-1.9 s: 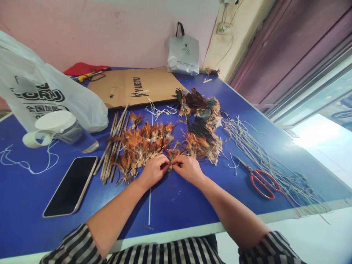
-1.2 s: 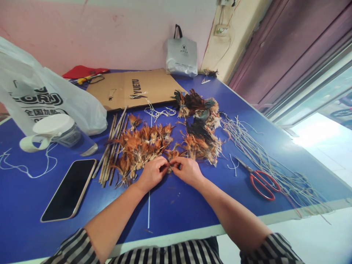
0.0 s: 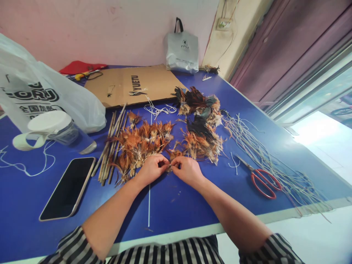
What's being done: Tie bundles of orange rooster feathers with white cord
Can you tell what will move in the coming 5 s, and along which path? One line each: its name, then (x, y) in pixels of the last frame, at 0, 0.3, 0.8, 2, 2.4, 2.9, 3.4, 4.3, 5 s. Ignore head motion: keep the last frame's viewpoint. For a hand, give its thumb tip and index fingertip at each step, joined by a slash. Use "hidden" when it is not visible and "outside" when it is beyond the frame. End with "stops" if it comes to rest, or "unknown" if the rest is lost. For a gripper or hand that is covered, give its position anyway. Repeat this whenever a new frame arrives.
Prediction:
right hand: (174, 167)/(172, 167) (173, 167)/(172, 167) (174, 168)/(174, 168) (175, 167)/(174, 168) (175, 171)/(173, 173) (175, 171)/(174, 176) (176, 171)/(174, 176) (177, 163)/(179, 167) (176, 170)/(176, 173)

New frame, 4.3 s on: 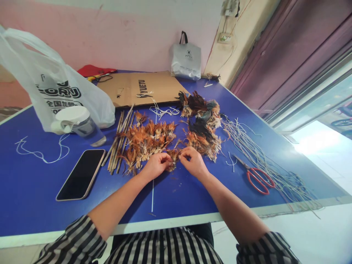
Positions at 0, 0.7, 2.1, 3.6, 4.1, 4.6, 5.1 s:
right hand: (180, 157)/(180, 162) (178, 165)/(178, 167) (178, 161)/(175, 162) (174, 164)/(173, 166) (178, 162)/(175, 165) (179, 164)/(179, 165) (182, 164)/(180, 163)

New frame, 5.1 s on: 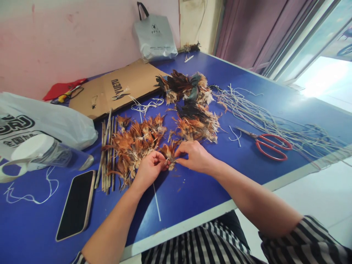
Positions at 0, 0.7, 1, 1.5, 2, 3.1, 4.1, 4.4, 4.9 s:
left hand: (170, 161)/(164, 161) (171, 164)/(170, 163) (171, 164)/(172, 161) (173, 164)/(173, 166) (171, 165)/(170, 166) (168, 163)/(165, 159) (168, 163)/(169, 163) stops
right hand: (179, 159)/(177, 158) (173, 159)/(174, 162) (174, 158)/(172, 162) (174, 159)/(173, 163) stops

